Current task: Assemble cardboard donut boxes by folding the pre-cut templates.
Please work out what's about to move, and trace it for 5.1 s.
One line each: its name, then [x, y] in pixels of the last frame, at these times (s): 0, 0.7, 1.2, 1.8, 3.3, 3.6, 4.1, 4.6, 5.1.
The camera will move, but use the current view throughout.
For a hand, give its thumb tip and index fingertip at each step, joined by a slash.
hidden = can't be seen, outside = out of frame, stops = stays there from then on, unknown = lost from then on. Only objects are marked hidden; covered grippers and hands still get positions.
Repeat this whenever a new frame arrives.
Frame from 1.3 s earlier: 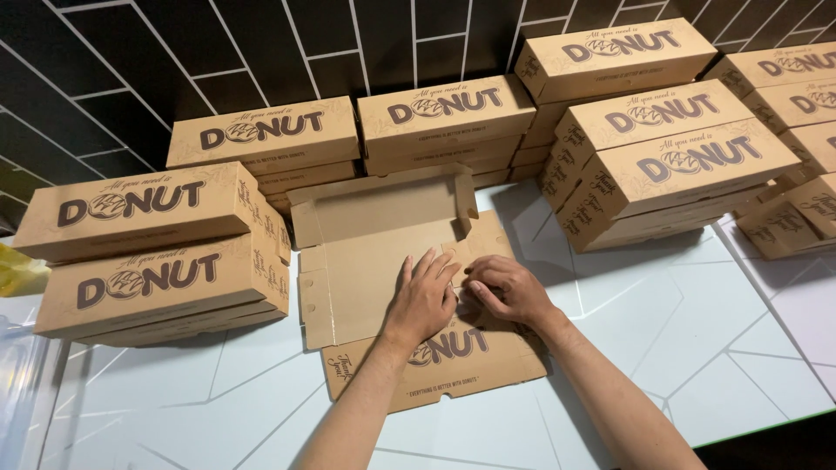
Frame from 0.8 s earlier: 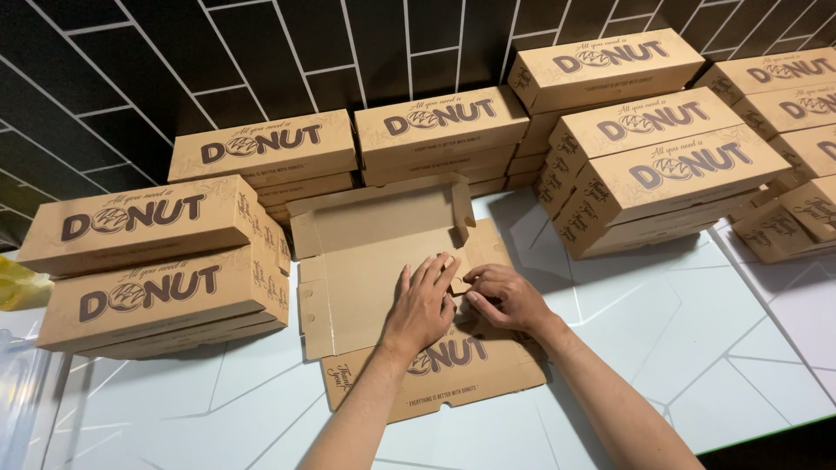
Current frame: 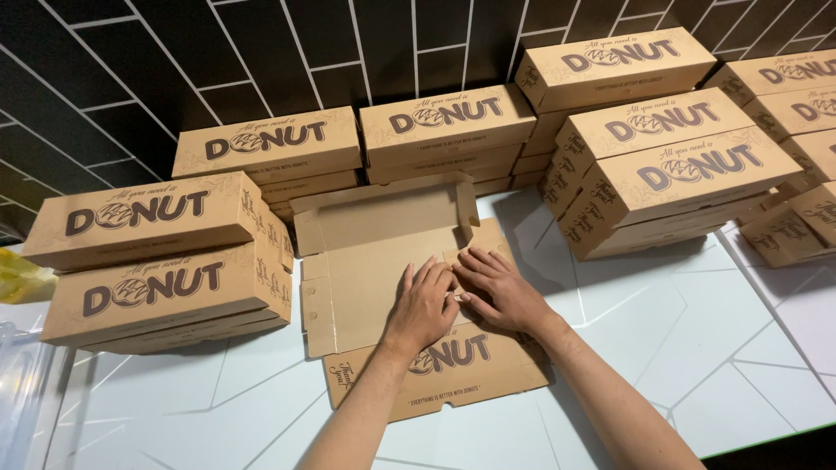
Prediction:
left hand: [450, 300]/[452, 291] [449, 298]/[454, 261] [448, 299]/[454, 260] [443, 295]/[455, 273] [444, 294]/[452, 261] [446, 294]/[452, 274] stops
right hand: [463, 296]/[453, 267] [467, 294]/[462, 292] [468, 292]/[463, 296] [469, 290]/[468, 303] [470, 288]/[469, 299] [462, 291]/[454, 273] [462, 288]/[453, 269] stops

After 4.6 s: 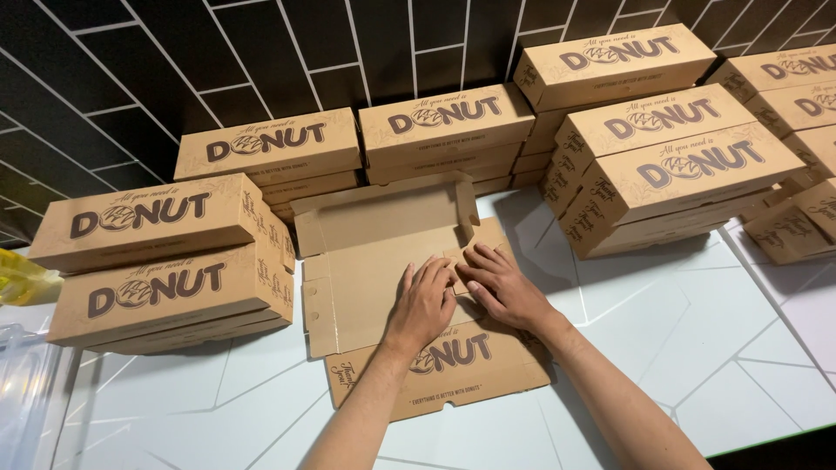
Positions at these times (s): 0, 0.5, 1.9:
right hand: [469, 284]/[459, 267] [466, 287]/[456, 268] [461, 262]/[458, 243]

